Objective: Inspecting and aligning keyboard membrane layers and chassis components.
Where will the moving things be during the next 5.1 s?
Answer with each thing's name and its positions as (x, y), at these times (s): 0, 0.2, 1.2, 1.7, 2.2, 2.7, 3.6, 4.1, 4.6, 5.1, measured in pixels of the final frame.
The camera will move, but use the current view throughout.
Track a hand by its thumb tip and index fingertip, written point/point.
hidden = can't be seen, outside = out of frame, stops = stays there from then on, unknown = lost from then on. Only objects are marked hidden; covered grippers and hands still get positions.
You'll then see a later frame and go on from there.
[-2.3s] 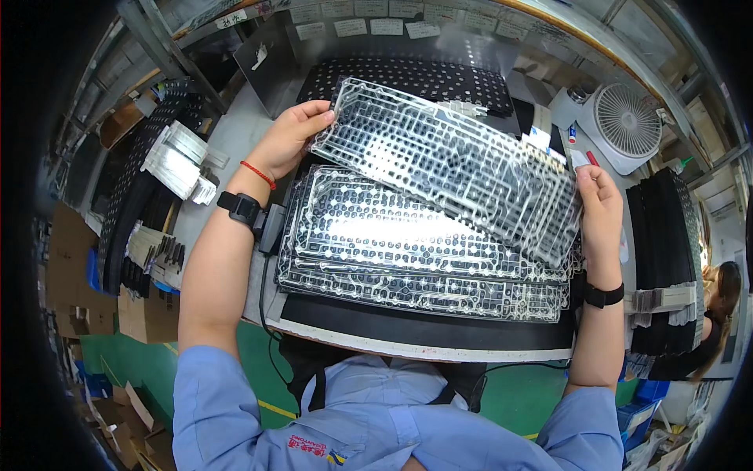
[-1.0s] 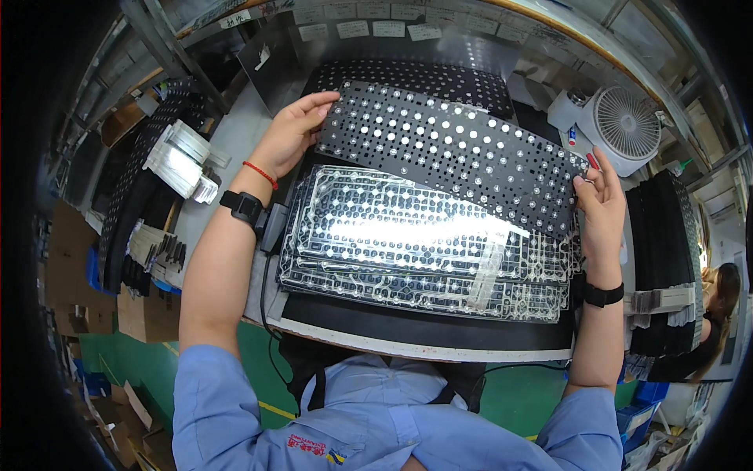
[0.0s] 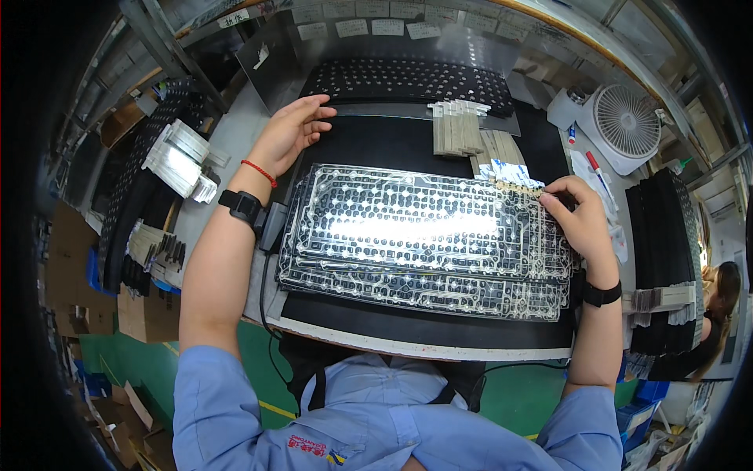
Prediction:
keyboard membrane sheet: (435, 221) (438, 219) (452, 169) (464, 116) (446, 153) (456, 136) (410, 76) stops
keyboard membrane sheet: hidden hidden (431, 221) (431, 221) (431, 221) (431, 221) (445, 212) (454, 141) (459, 131) (449, 150)
left hand: (315, 101)/(327, 98) (321, 104)/(337, 105) (340, 124)/(350, 127) (322, 109)/(330, 105) (327, 115)/(338, 105) (326, 106)/(328, 117) (323, 104)/(341, 107) (328, 110)/(337, 108) (326, 109)/(335, 107) (323, 108)/(335, 102)
right hand: (545, 199)/(552, 194) (547, 199)/(553, 196) (566, 179)/(572, 180) (593, 170)/(582, 168) (579, 177)/(582, 154) (584, 176)/(585, 152) (559, 186)/(561, 186) (585, 170)/(577, 168) (588, 172)/(578, 174) (579, 176)/(584, 153)

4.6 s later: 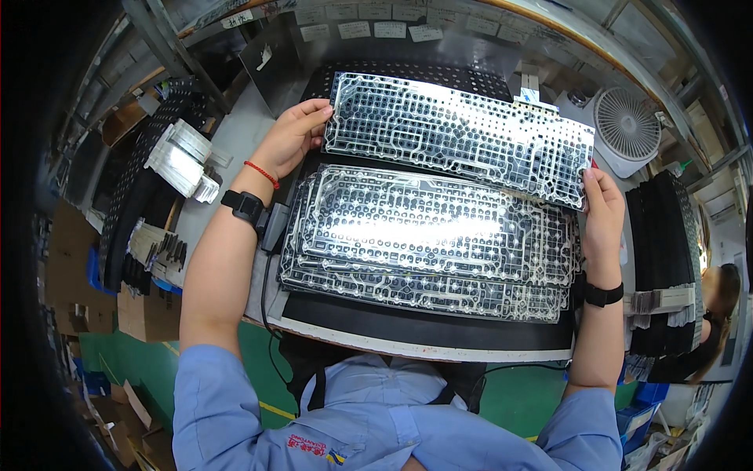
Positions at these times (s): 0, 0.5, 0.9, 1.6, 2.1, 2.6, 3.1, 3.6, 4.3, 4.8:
keyboard membrane sheet: (461, 133) (451, 151) (458, 135) (411, 80) (411, 80) (411, 80) (411, 80) (411, 80) hidden hidden
keyboard membrane sheet: (435, 221) (435, 221) (435, 221) (437, 221) (449, 197) (456, 170) (465, 123) (461, 146) (413, 81) (413, 81)
left hand: (329, 109)/(337, 108) (325, 109)/(337, 102) (326, 104)/(327, 115) (314, 102)/(327, 99) (343, 127)/(357, 125) (342, 125)/(350, 129) (328, 110)/(335, 109) (330, 106)/(342, 96) (304, 93)/(317, 95) (324, 107)/(336, 105)
right hand: (588, 175)/(578, 176) (580, 178)/(584, 156) (582, 178)/(587, 156) (543, 201)/(556, 205) (569, 181)/(569, 188) (577, 175)/(573, 181) (592, 173)/(583, 170) (581, 179)/(591, 151) (582, 175)/(584, 156) (544, 204)/(548, 200)

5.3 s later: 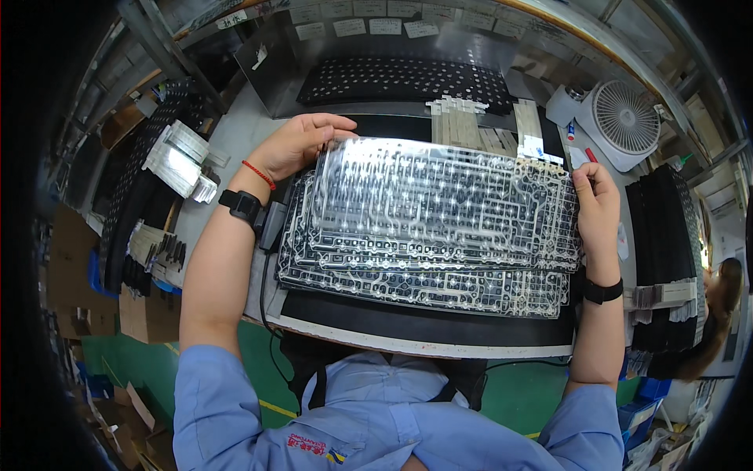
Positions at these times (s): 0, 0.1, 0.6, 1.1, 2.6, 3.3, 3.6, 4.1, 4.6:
keyboard membrane sheet: (447, 200) (447, 190) (449, 155) (460, 120) (407, 72) (407, 72) (407, 72) (407, 72) hidden
keyboard membrane sheet: hidden hidden (438, 219) (438, 219) (435, 225) (450, 161) (460, 126) (452, 147) (450, 127)
left hand: (337, 129)/(352, 126) (338, 128)/(354, 125) (329, 110)/(335, 114) (306, 91)/(321, 100) (320, 105)/(334, 104) (336, 119)/(344, 122) (324, 106)/(332, 108) (322, 107)/(333, 96) (313, 99)/(321, 110)
right hand: (573, 172)/(573, 177) (578, 170)/(576, 175) (587, 164)/(580, 165) (598, 164)/(587, 162) (535, 211)/(547, 198) (570, 173)/(569, 173) (587, 167)/(577, 168) (579, 173)/(588, 147) (583, 172)/(585, 152)

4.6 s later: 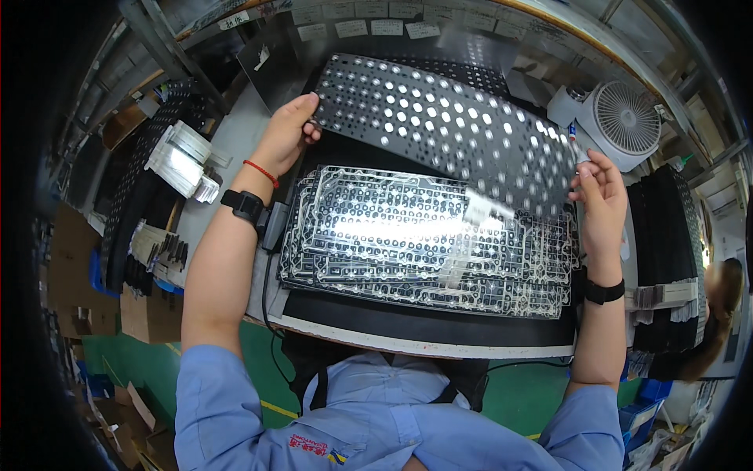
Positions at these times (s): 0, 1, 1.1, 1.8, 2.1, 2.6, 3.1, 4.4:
keyboard membrane sheet: (452, 127) (411, 75) (411, 75) (411, 75) (411, 75) (411, 75) (411, 75) hidden
keyboard membrane sheet: (435, 221) (453, 184) (454, 180) (463, 124) (456, 144) (454, 141) (434, 136) (414, 73)
keyboard membrane sheet: hidden (438, 232) (438, 232) (438, 232) (438, 232) (438, 232) (438, 232) (457, 165)
left hand: (315, 99)/(323, 110) (332, 112)/(348, 121) (334, 115)/(350, 125) (326, 108)/(332, 110) (321, 106)/(330, 100) (326, 103)/(332, 113) (322, 106)/(326, 117) (341, 124)/(351, 130)
right hand: (584, 173)/(586, 153) (568, 177)/(569, 175) (571, 175)/(571, 172) (595, 168)/(582, 168) (590, 166)/(586, 161) (577, 177)/(585, 150) (584, 170)/(587, 152) (576, 171)/(572, 173)

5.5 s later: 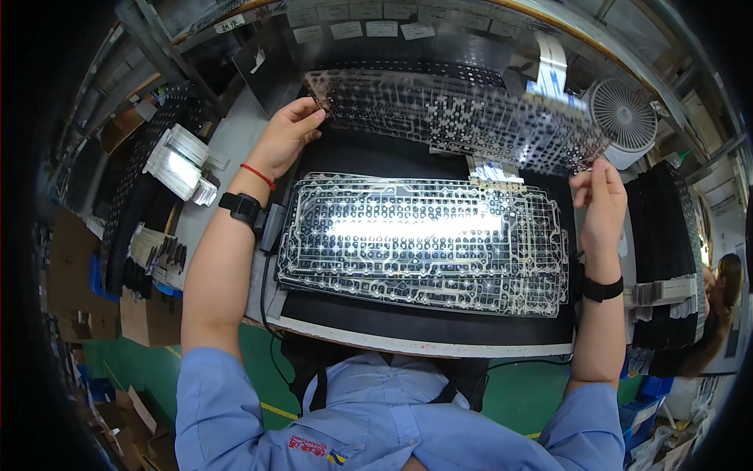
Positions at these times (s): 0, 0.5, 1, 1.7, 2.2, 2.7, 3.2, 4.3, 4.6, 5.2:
keyboard membrane sheet: (459, 118) (452, 147) (421, 77) (404, 73) (404, 73) (404, 73) (404, 73) hidden hidden hidden
keyboard membrane sheet: (426, 227) (426, 227) (426, 227) (441, 191) (449, 160) (457, 121) (454, 140) (407, 82) stops
keyboard membrane sheet: hidden hidden hidden hidden (421, 253) (421, 253) (421, 253) (419, 257) (436, 221) (445, 175)
left hand: (321, 109)/(328, 105) (320, 104)/(332, 96) (302, 98)/(310, 102) (323, 104)/(344, 114) (332, 118)/(339, 120) (312, 99)/(324, 106) (324, 107)/(329, 112) (311, 102)/(323, 99) (327, 106)/(357, 123) (337, 130)/(345, 134)
right hand: (593, 161)/(581, 160) (573, 176)/(580, 145) (572, 170)/(577, 148) (568, 170)/(566, 169) (581, 162)/(573, 159) (590, 162)/(580, 163) (579, 166)/(593, 140) (523, 253)/(542, 232) (548, 203)/(557, 200) (559, 178)/(558, 179)

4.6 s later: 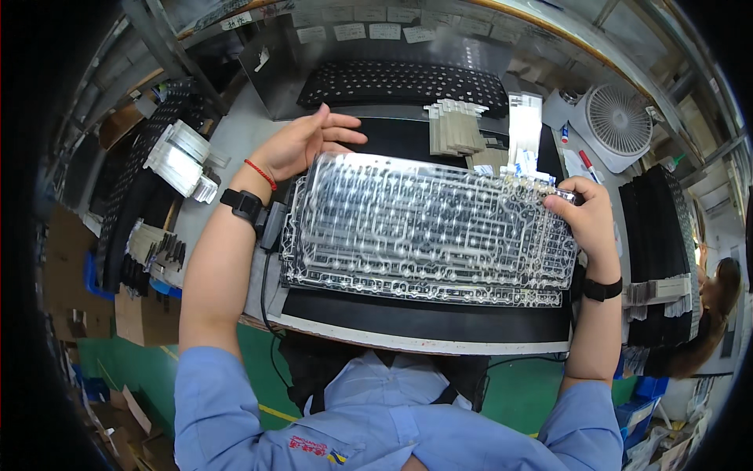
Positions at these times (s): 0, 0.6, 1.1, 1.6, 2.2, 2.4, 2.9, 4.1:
keyboard membrane sheet: (435, 221) (444, 176) (451, 144) (450, 156) (425, 94) (408, 78) stops
keyboard membrane sheet: hidden (435, 221) (435, 221) (435, 221) (435, 221) (435, 221) (426, 216) (449, 150)
left hand: (329, 107)/(359, 124) (339, 131)/(347, 135) (324, 119)/(332, 122) (309, 102)/(328, 108) (307, 102)/(316, 105) (295, 98)/(303, 94) (306, 107)/(317, 102) (334, 115)/(344, 115)
right hand: (544, 204)/(553, 202) (555, 180)/(554, 181) (569, 175)/(562, 177) (585, 171)/(574, 173) (569, 173)/(572, 153) (542, 201)/(553, 198) (527, 231)/(550, 206) (572, 167)/(567, 163)

